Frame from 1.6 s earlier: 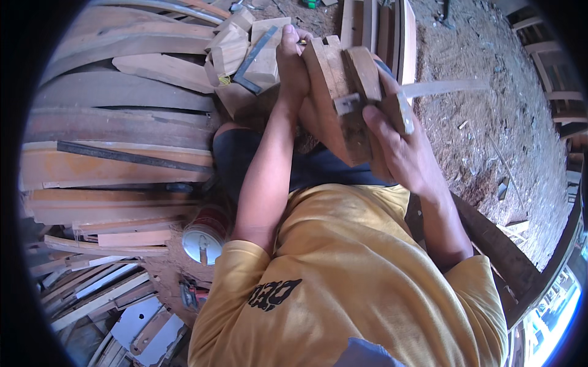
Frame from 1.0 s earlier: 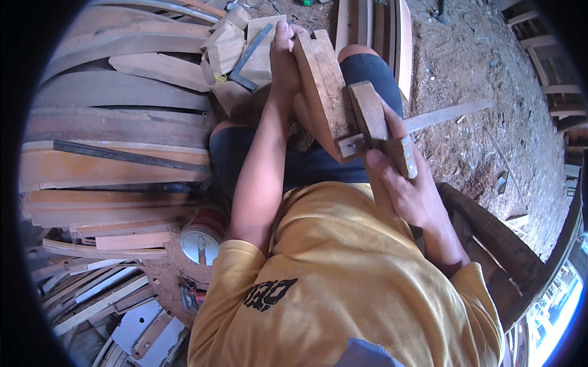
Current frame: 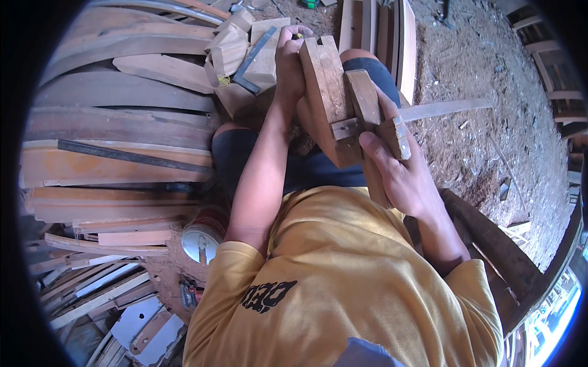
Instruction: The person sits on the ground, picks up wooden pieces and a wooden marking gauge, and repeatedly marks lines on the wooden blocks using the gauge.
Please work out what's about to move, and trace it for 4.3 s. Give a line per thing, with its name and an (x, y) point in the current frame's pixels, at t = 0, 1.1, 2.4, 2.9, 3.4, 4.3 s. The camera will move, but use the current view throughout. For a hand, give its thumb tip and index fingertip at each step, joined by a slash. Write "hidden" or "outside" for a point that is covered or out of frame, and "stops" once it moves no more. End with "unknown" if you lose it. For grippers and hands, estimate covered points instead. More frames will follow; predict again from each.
wooden marking gauge: (373, 124) (365, 91) (367, 111) (370, 84) (381, 132) (382, 126)
grooved wooden board: (326, 99) (329, 106) (322, 93) (325, 78) stops
left hand: (300, 38)/(307, 33) (304, 46)/(311, 36) (293, 32)/(301, 30) (296, 42)/(326, 44) (290, 31)/(326, 35) (290, 32)/(326, 34)
right hand: (364, 137)/(374, 88) (351, 100)/(361, 56) (358, 124)/(367, 76) (359, 96)/(360, 56) (375, 145)/(388, 91) (375, 139)/(388, 89)

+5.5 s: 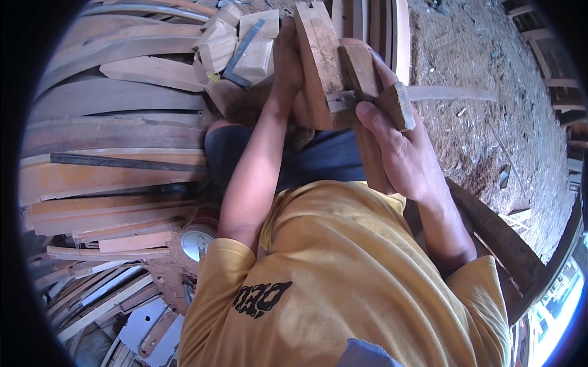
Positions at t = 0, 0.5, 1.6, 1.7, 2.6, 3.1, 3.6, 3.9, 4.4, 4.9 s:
wooden marking gauge: (371, 97) (366, 68) (422, 82) (423, 82) (434, 97) (437, 93) (392, 93) (410, 104) (406, 118) (392, 122)
grooved wooden board: (321, 66) (326, 76) (313, 83) (306, 78) (269, 81) (268, 35) (340, 54) (350, 51) (340, 68) (349, 68)
left hand: (279, 22)/(320, 25) (288, 24)/(323, 22) (283, 5)/(306, 26) outside/(303, 16) (248, 58)/(235, 66) (291, 64)/(261, 64) (299, 91)/(310, 62) (374, 56)/outside outside/(358, 32) (317, 7)/(352, 27)
right hand: (363, 107)/(372, 59) (356, 72)/(364, 29) (425, 76)/(416, 67) (430, 77)/(415, 69) (441, 95)/(441, 84) (444, 91)/(442, 78) (390, 100)/(398, 55) (412, 109)/(419, 72) (402, 124)/(410, 82) (381, 128)/(400, 85)

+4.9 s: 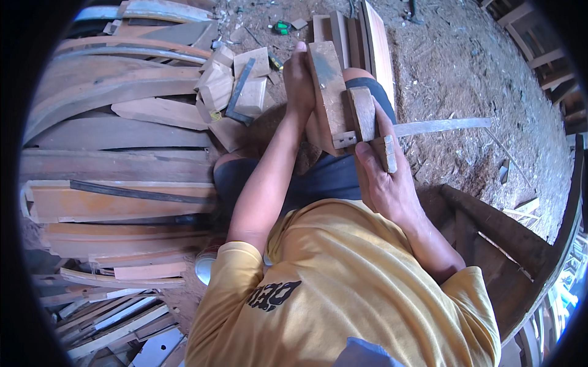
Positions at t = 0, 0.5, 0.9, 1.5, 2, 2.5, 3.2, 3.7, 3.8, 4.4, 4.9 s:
wooden marking gauge: (367, 138) (362, 141) (352, 92) (343, 71) (345, 74) (340, 63) (346, 111) (336, 63) (340, 74) (365, 177) (325, 52)
grooved wooden board: (330, 95) (326, 100) (323, 98) (327, 103) (331, 115) (331, 111) (323, 104) (334, 109) (332, 107) (319, 100) (324, 104)
left hand: (294, 45)/(327, 58) (285, 48)/(303, 47) (285, 47)/(292, 39) (286, 51)/(294, 49) (297, 63)/(295, 54) (285, 56)/(291, 42) (286, 58)/(303, 64) (290, 53)/(311, 60) (286, 53)/(304, 58) (268, 52)/(306, 59) (282, 61)/(305, 49)
right hand: (357, 145)/(371, 104) (351, 146)/(363, 98) (344, 98)/(350, 63) (333, 77)/(343, 40) (334, 87)/(340, 51) (327, 70)/(333, 42) (335, 120)/(345, 75) (327, 65)/(335, 29) (332, 86)/(340, 45) (358, 184)/(363, 136) (317, 58)/(322, 42)

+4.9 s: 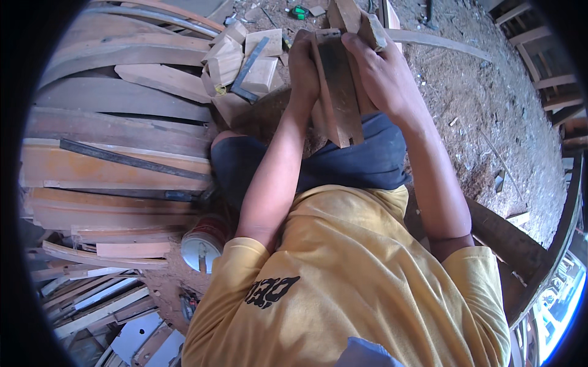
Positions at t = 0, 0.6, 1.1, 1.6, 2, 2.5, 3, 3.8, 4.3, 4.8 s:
wooden marking gauge: (356, 32) (374, 54) (374, 154) (391, 128) (410, 127) (416, 111) (492, 152) (505, 170) (492, 146) (430, 94)
grooved wooden board: (335, 90) (347, 87) (334, 71) (312, 58) (284, 46) (182, 77) (395, 35) (454, 99) stops
grooved wooden board: (390, 18) (390, 18) (390, 18) (390, 18) (390, 18) (390, 18) (390, 18) (397, 48) outside (312, 76)
left hand: (304, 39)/(328, 31) (315, 34)/(326, 41) (296, 28)/(313, 32) (264, 10)/(298, 12) (201, 29)/(229, 18) (101, 119)/(112, 94) outside (396, 74)/(384, 69) outside (310, 33)/(302, 49)
right hand: (350, 35)/(354, 24) (368, 53)/(373, 38) (372, 165)/(378, 128) (391, 131)/(394, 106) (413, 126)/(411, 112) (418, 110)/(415, 102) (494, 156)/(504, 148) (511, 174)/(517, 163) (504, 153)/(507, 138) (432, 97)/(433, 82)

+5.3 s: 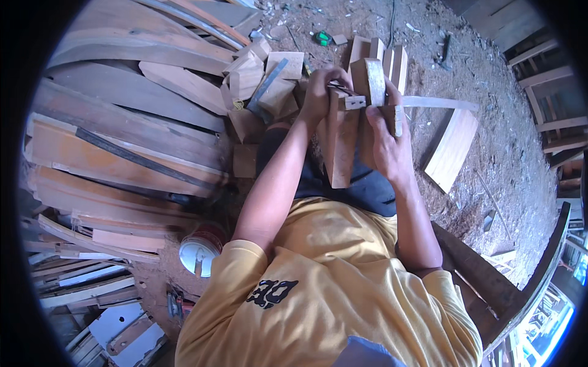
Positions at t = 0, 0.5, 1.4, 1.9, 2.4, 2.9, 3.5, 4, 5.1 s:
wooden marking gauge: (373, 103) (372, 76) (375, 105) (370, 145) (369, 71) (355, 54) (361, 166) (353, 47) (352, 170)
grooved wooden board: (340, 138) (348, 114) (343, 101) (331, 97) (336, 96) (336, 100) (323, 83) (334, 94) (312, 86)
left hand: (325, 65)/(345, 89) (332, 56)/(345, 70) (311, 43)/(327, 56) (299, 41)/(311, 51) (307, 43)/(323, 48) (313, 51)/(317, 53) (295, 40)/(312, 42) (308, 44)/(315, 48) (293, 40)/(311, 51)
right hand: (370, 109)/(378, 78) (366, 83)/(376, 58) (371, 111)/(380, 83) (362, 155)/(375, 122) (367, 82)/(376, 54) (350, 63)/(360, 34) (363, 170)/(371, 138) (353, 57)/(362, 28) (356, 175)/(365, 140)

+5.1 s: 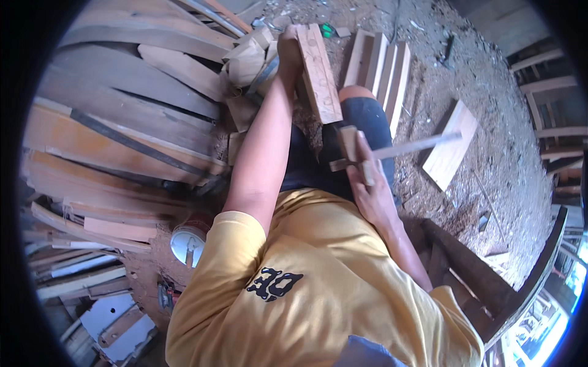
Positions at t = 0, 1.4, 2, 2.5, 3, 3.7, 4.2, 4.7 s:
wooden marking gauge: (355, 160) (429, 164) (446, 170) (416, 143) (407, 135) (407, 87) (396, 66) (398, 115)
grooved wooden board: (318, 73) (327, 91) (323, 92) (359, 88) (370, 82) (366, 100) stops
left hand: (301, 26)/(319, 38) (345, 119)/(339, 121) (335, 73)/(321, 66) (358, 137)/(337, 98) (401, 57)/(393, 41) (360, 47)/(378, 56) (353, 51)/(366, 56) (348, 49)/(356, 50)
right hand: (359, 165)/(370, 129) (436, 163)/(445, 147) (453, 170)/(460, 155) (423, 144)/(433, 123) (411, 136)/(420, 113) (400, 92)/(417, 65) (394, 74)/(413, 46) (391, 120)/(411, 87)

